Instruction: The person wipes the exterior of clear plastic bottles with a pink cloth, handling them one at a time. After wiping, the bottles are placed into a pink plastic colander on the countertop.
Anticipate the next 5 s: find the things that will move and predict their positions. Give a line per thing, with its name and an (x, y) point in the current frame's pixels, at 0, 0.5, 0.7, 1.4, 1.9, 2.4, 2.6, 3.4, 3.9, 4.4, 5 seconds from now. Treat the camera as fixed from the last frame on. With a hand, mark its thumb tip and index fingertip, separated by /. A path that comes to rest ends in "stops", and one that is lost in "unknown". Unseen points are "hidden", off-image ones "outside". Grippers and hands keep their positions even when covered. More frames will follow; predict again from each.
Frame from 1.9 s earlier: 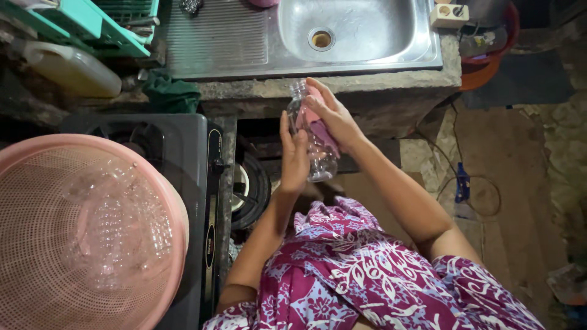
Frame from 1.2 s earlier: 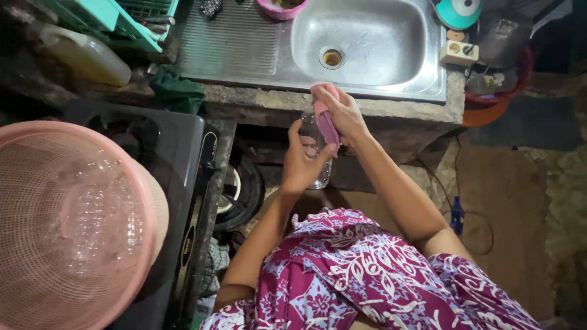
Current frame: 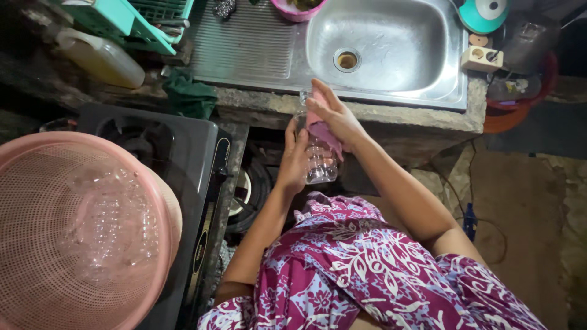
pink cloth: (321, 124) (328, 118) (323, 116) (307, 126) (309, 149) (315, 145) (315, 149) (318, 125) (325, 117) (323, 116) (316, 114)
clear plastic bottle: (317, 142) (318, 150) (317, 149) (305, 130) (304, 128) (305, 126) (303, 127) (319, 146) (319, 153) (316, 155) (315, 143)
left hand: (303, 131)/(300, 116) (307, 135)/(304, 123) (331, 151)/(299, 121) (289, 114)/(308, 112) (280, 111)/(317, 119) (281, 111)/(305, 119) (280, 112)/(317, 116) (305, 136)/(297, 120) (308, 137)/(310, 129) (320, 157)/(314, 132) (304, 125)/(304, 122)
right hand: (311, 101)/(313, 81) (317, 95)/(311, 92) (318, 89)/(311, 93) (297, 136)/(302, 100) (308, 161)/(296, 141) (314, 159)/(297, 141) (309, 156)/(305, 131) (295, 114)/(300, 85) (305, 100)/(305, 93) (306, 100)/(301, 93) (312, 97)/(313, 90)

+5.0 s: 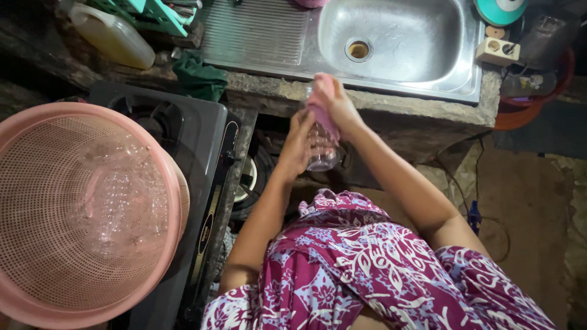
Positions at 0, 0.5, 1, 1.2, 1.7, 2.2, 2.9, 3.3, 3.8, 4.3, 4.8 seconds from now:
pink cloth: (322, 104) (314, 124) (330, 130) (327, 133) (324, 129) (334, 115) (330, 117) (321, 140) (349, 131) (341, 135) (354, 128)
clear plastic bottle: (320, 133) (306, 113) (312, 118) (312, 117) (313, 114) (324, 121) (316, 115) (319, 112) (320, 119) (328, 124) (335, 138)
left hand: (310, 114)/(309, 111) (295, 97)/(314, 99) (297, 98)/(338, 108) (299, 95)/(322, 100) (303, 107)/(307, 98) (315, 120)/(302, 101) (311, 100)/(315, 100) (305, 92)/(325, 108) (304, 98)/(316, 111) (307, 111)/(321, 110) (314, 125)/(328, 114)
right hand: (319, 85)/(320, 78) (308, 131)/(312, 104) (320, 153)/(314, 129) (315, 160)/(312, 131) (323, 127)/(326, 99) (329, 106)/(341, 77) (326, 115)/(330, 87) (321, 149)/(309, 130) (344, 128)/(343, 116) (343, 123)/(334, 111) (358, 119)/(341, 120)

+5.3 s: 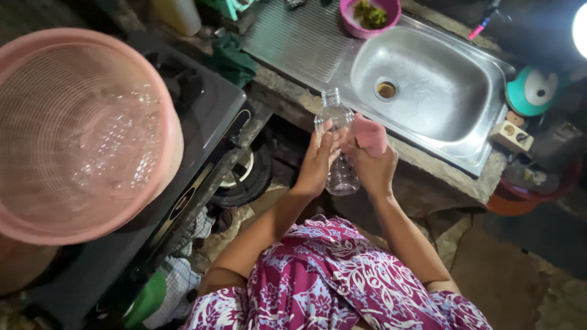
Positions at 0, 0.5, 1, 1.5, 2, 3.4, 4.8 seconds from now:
pink cloth: (369, 136) (299, 135) (87, 156) outside outside outside (103, 48)
clear plastic bottle: (338, 144) (295, 146) (143, 134) (70, 142) (61, 148) outside outside
left hand: (326, 135)/(331, 123) (285, 136)/(286, 118) (133, 130)/(88, 105) (65, 163)/(36, 151) (90, 168)/(40, 134) (2, 143)/outside outside
right hand: (347, 141)/(356, 126) (302, 145)/(311, 109) (166, 153)/(166, 88) (75, 161)/(70, 119) (59, 153)/(59, 117) (59, 90)/(35, 63) outside

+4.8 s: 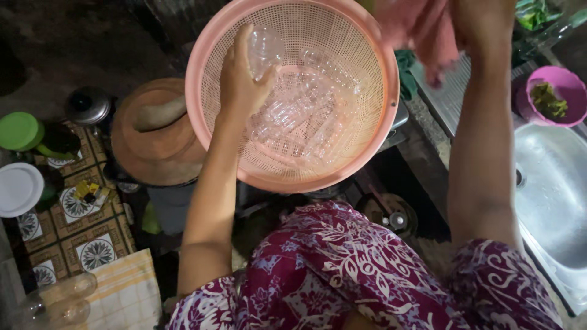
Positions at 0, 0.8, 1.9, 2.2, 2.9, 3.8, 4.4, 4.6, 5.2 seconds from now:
pink cloth: (420, 32) (329, 30) (322, 35) (322, 35) (322, 35) (322, 35) (322, 35) (322, 35) (281, 14)
clear plastic bottle: (263, 57) (258, 59) (239, 65) (233, 64) (236, 65) (239, 66) (237, 71) (227, 75) hidden
clear plastic bottle: hidden hidden (277, 50) (258, 54) (270, 60) (277, 79) (268, 71) (268, 64) (262, 63)
left hand: (276, 69)/(247, 24) (271, 73)/(241, 25) (246, 74)/(210, 44) (243, 74)/(206, 42) (250, 85)/(254, 45) (239, 80)/(253, 47) (250, 82)/(254, 39) (269, 90)/(262, 43) (252, 84)/(264, 48)
right hand: outside (348, 24)/outside (291, 52)/(268, 12) (266, 60)/(249, 22) (269, 67)/(275, 45) (307, 105)/(287, 76) (279, 102)/(276, 66) (280, 101)/(283, 67) outside

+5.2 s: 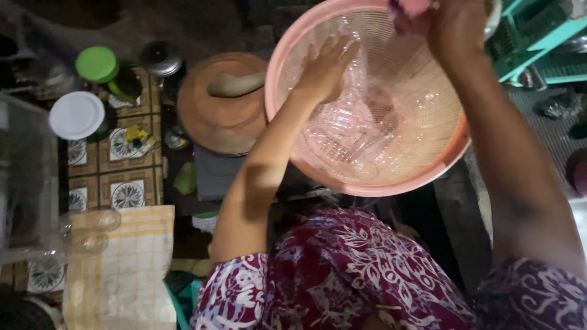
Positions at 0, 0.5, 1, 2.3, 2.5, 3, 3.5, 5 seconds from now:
pink cloth: (413, 13) (263, 30) (261, 74) stops
clear plastic bottle: (349, 57) (340, 57) (333, 58) (358, 49) (356, 50) (362, 46) (361, 48) (353, 50)
clear plastic bottle: hidden hidden (368, 65) (398, 52) stops
clear plastic bottle: hidden hidden hidden (380, 142) (380, 142) (380, 142) (389, 130) (394, 113)
left hand: (332, 75)/(356, 43) (339, 86)/(348, 63) (347, 83)/(355, 53) (342, 82)/(360, 42) (345, 70)/(363, 44) (348, 78)/(367, 40) (346, 79)/(368, 42) (360, 92)/(388, 67)
right hand: outside/(427, 3) (316, 19)/(309, 14) (355, 46)/(328, 30) (392, 67)/(375, 53) (394, 73)/(377, 58) (407, 125)/(393, 102) (410, 147)/(387, 115) (408, 134)/(406, 99)

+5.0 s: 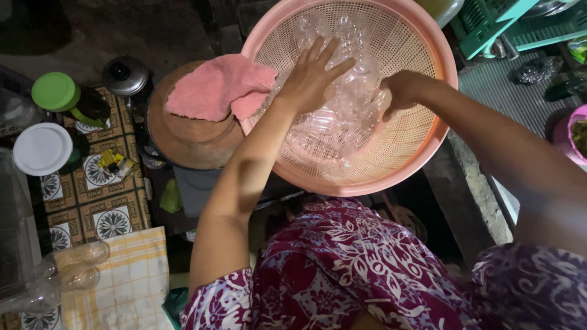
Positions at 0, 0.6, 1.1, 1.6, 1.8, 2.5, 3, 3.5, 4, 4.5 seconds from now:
clear plastic bottle: (369, 105) (381, 72) (377, 70) (385, 73) (385, 73) (385, 73) (385, 73) hidden hidden hidden
clear plastic bottle: (316, 121) (316, 121) (316, 121) (305, 124) (299, 122) (293, 111) (304, 106) (318, 91) (318, 87) (319, 86)
left hand: (332, 88)/(355, 60) (331, 89)/(353, 60) (318, 83)/(352, 53) (308, 73)/(338, 32) (293, 82)/(294, 68) (306, 84)/(302, 46) (310, 69)/(300, 36) (306, 114)/(306, 37) (310, 104)/(307, 55) (303, 111)/(304, 87)
right hand: (387, 123)/(380, 88) (400, 56)/(388, 30) (391, 64)/(371, 38) (307, 133)/(298, 117) (294, 137)/(292, 115) (297, 128)/(278, 111) (312, 116)/(302, 87) (339, 105)/(330, 85) (328, 111)/(322, 81) (368, 105)/(343, 86)

